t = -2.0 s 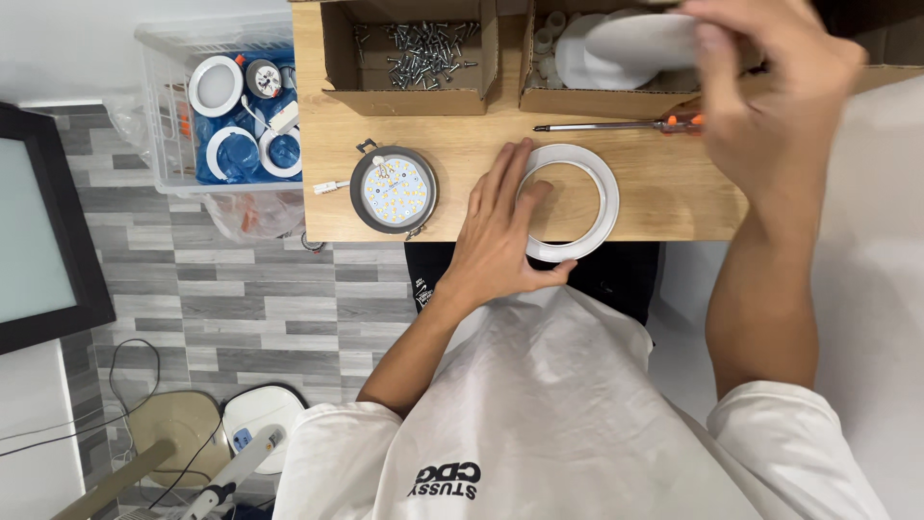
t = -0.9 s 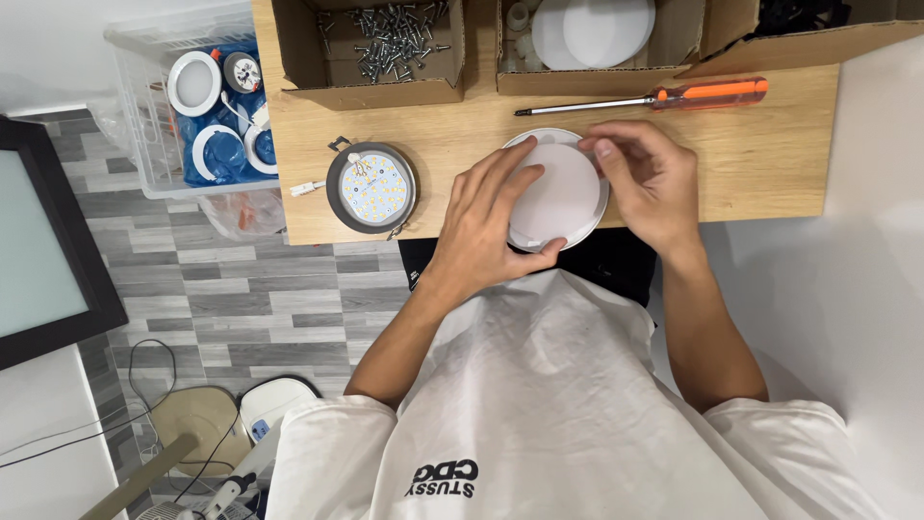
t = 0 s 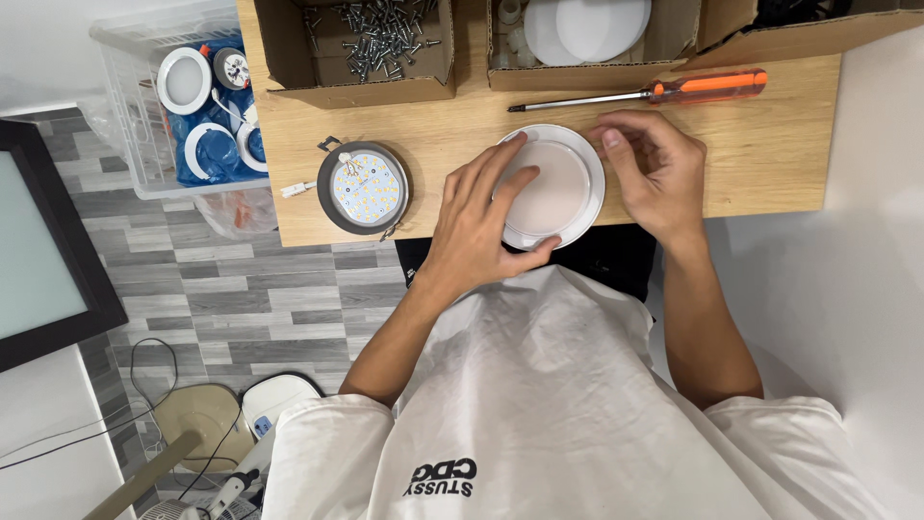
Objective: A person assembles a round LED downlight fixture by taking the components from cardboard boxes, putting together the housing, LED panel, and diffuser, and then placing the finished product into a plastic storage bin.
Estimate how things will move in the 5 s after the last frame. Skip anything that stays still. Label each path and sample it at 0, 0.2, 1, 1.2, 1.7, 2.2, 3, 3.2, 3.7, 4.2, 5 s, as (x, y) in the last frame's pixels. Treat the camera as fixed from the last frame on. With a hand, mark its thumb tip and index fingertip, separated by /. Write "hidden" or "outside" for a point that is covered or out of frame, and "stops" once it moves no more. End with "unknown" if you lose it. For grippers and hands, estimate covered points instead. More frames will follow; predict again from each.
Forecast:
dark gray LED housing with white wire: (362, 188) (362, 188) (356, 182) (383, 199) (531, 299) (554, 221) (548, 188) (547, 189) (546, 186) (546, 187) (556, 186)
left hand: (562, 245)/(542, 180) (560, 259)/(548, 215) (401, 220)/(397, 236) (412, 259)/(406, 267) (491, 360)/(473, 339) (533, 268)/(489, 228) (532, 202)/(495, 192) (534, 199)/(514, 164) (531, 197)/(514, 164) (532, 199)/(515, 167) (548, 225)/(581, 161)
right hand: (611, 137)/(603, 129) (610, 137)/(601, 128) (603, 144)/(598, 137) (603, 148)/(599, 140) (565, 309)/(572, 266) (594, 228)/(620, 184) (568, 193)/(583, 153) (557, 204)/(575, 149) (556, 206)/(574, 152) stops

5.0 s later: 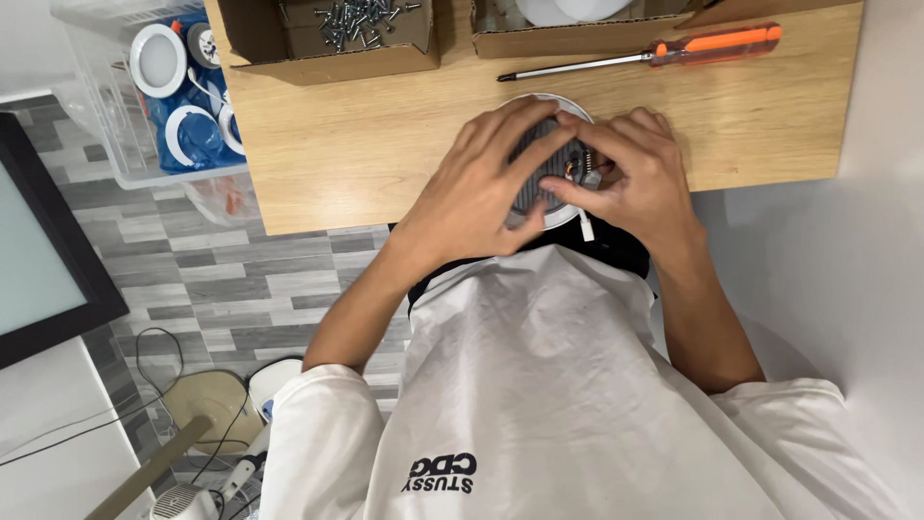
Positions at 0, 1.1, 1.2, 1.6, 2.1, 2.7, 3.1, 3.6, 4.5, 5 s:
wide white trim ring: (546, 162) (601, 206) (596, 208) (585, 210) (609, 217) (616, 205) (615, 204) (611, 196) (602, 187) (599, 168)
dark gray LED housing with white wire: (549, 163) (557, 213) (553, 216) (545, 218) (566, 226) (575, 215) (574, 214) (572, 203) (567, 196) (580, 174)
left hand: (541, 206)/(574, 136) (595, 273)/(591, 158) (589, 280)/(583, 161) (570, 283)/(574, 164) (598, 302)/(603, 184) (613, 268)/(603, 152) (610, 274)/(601, 159) (619, 246)/(592, 152) (622, 252)/(596, 155) (614, 227)/(599, 135)
right hand: (543, 188)/(567, 127) (546, 306)/(632, 125) (542, 309)/(622, 128) (544, 320)/(605, 123) (625, 152)/(570, 135) (590, 304)/(637, 109) (589, 298)/(614, 110) (607, 274)/(602, 97) (628, 222)/(589, 95) (669, 156)/(578, 78)

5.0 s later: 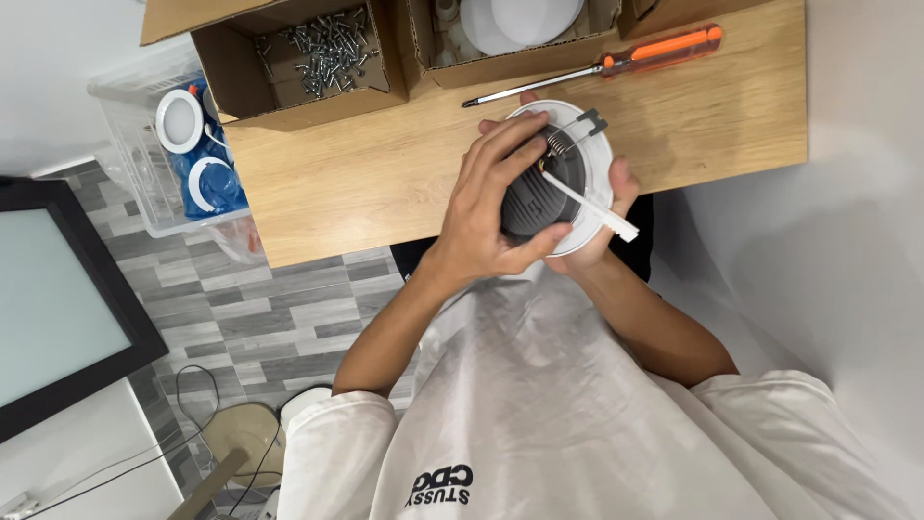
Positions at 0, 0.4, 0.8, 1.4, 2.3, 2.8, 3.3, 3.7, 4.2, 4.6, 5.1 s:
wide white trim ring: (560, 179) (567, 179) (566, 177) (553, 191) (539, 208) (539, 191) (541, 220) (546, 206) (561, 218) (567, 220) (531, 206)
dark gray LED housing with white wire: (543, 186) (548, 182) (553, 180) (537, 196) (523, 219) (524, 198) (510, 216) (518, 199) (529, 217) (533, 221) (479, 219)
left hand: (574, 233)/(547, 150) (558, 257)/(550, 177) (514, 246)/(556, 175) (575, 258)/(537, 206) (566, 265)/(518, 173) (566, 249)/(527, 139) (538, 277)/(500, 151) (527, 238)/(504, 137) (548, 268)/(523, 159) (559, 275)/(515, 172) (493, 301)/(494, 168)
right hand: (629, 161)/(538, 98) (641, 144)/(540, 95) (646, 137)/(533, 86) (624, 155)/(517, 106) (585, 204)/(496, 134) (584, 152)/(499, 127) (538, 329)/(551, 142) (541, 318)/(564, 146) (550, 326)/(573, 161) (529, 316)/(576, 156) (478, 305)/(534, 170)

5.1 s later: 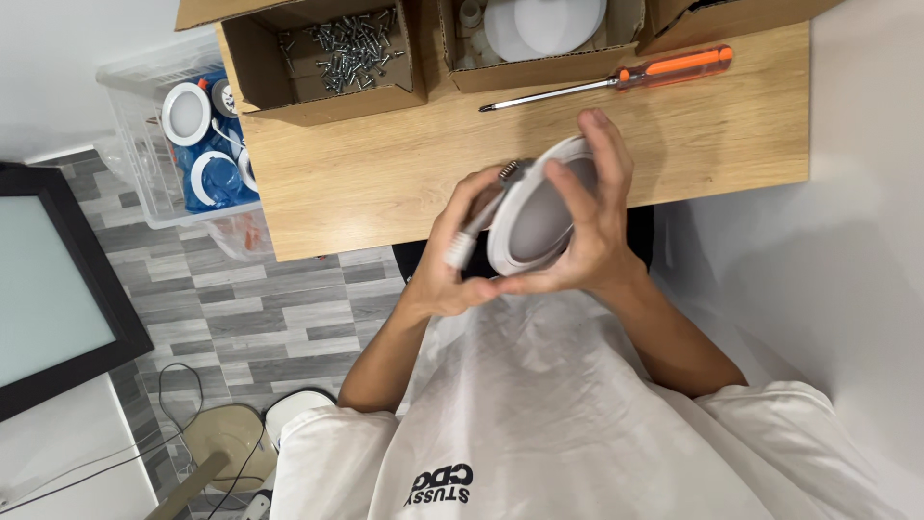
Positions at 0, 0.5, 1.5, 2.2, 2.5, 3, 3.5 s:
wide white trim ring: (546, 207) (525, 205) (525, 213) (504, 199) (455, 233) (102, 217) (178, 180)
frosted white diffuser disc: (549, 211) (526, 209) (525, 217) (505, 205) (463, 235) (93, 224) (176, 180)
dark gray LED housing with white wire: (494, 217) (499, 172) (502, 179) (466, 192) (451, 198) (113, 203) hidden
left hand: (506, 297)/(510, 169) (483, 236)/(471, 174) (479, 253)/(459, 188) (455, 235)/(438, 177) (415, 234)/(411, 187) (89, 236)/(103, 200) (182, 179)/(183, 179)
right hand: (486, 302)/(551, 171) (563, 230)/(563, 179) (576, 225)/(578, 176) (563, 226)/(565, 185) (529, 258)/(525, 194) (507, 210)/(502, 195) (505, 200)/(502, 195)

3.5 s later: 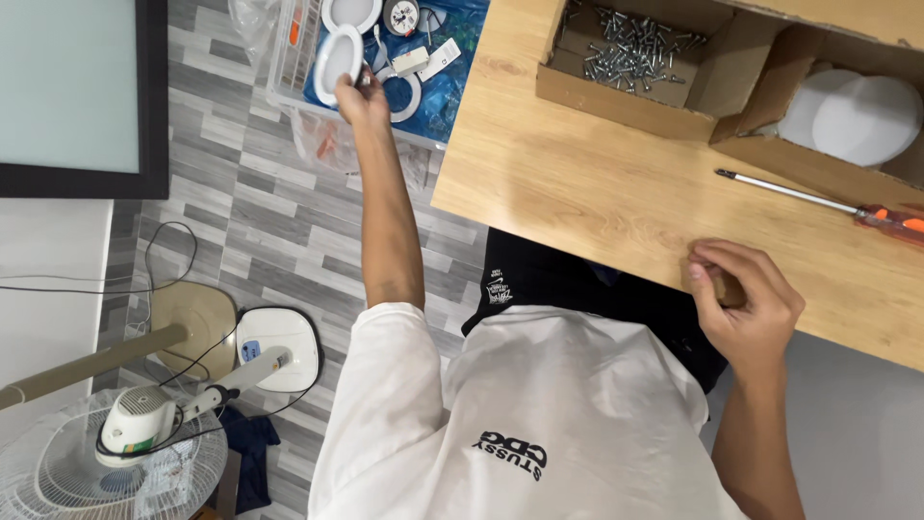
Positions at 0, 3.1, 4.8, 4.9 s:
wide white trim ring: (338, 65) (518, 125) stops
frosted white diffuser disc: (338, 65) hidden (424, 99) (424, 99)
gray LED housing with orange clips: hidden (815, 84) (629, 204) (629, 204)
left hand: (347, 67)/(341, 66) (730, 72)/(738, 97) (710, 327)/(713, 321) (757, 368)/(764, 354)
right hand: (699, 264)/(702, 259) (698, 285)/(706, 276) outside outside

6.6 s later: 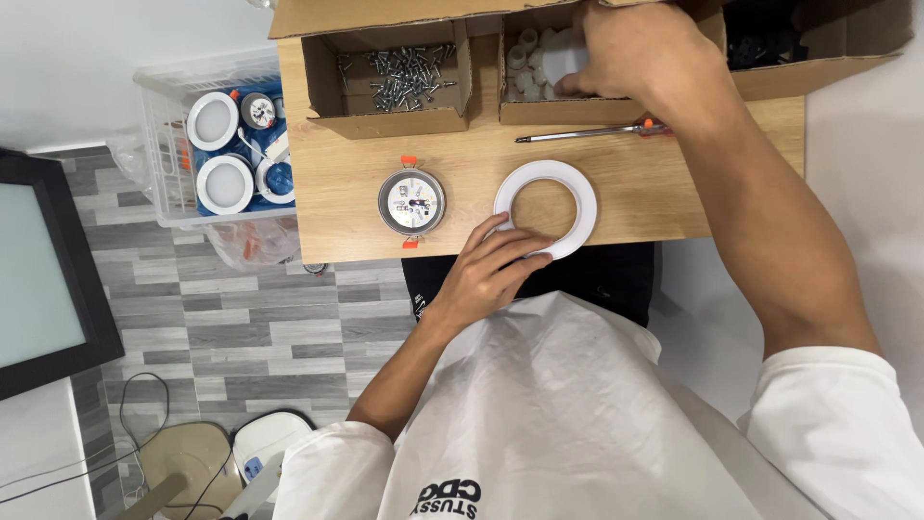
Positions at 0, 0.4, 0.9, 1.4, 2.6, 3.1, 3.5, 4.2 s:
small white diffuser disc: hidden hidden (583, 43) (623, 105) (546, 208) stops
frosted white diffuser disc: (575, 55) (581, 40) (590, 52) (602, 68) stops
left hand: (537, 264)/(548, 267) (540, 266)/(549, 269) (546, 268)/(552, 258) (536, 249)/(527, 230) (554, 248)/(527, 196) (552, 251)/(522, 197) (552, 252)/(524, 202) (555, 250)/(531, 200)
right hand: (560, 100)/(597, 44) (597, 74)/(586, 48) (628, 50)/(599, 42) (669, 111)/(696, 103) (614, 194)/(613, 179) (616, 192)/(613, 181) (616, 191)/(612, 181) (578, 226)/(584, 212)

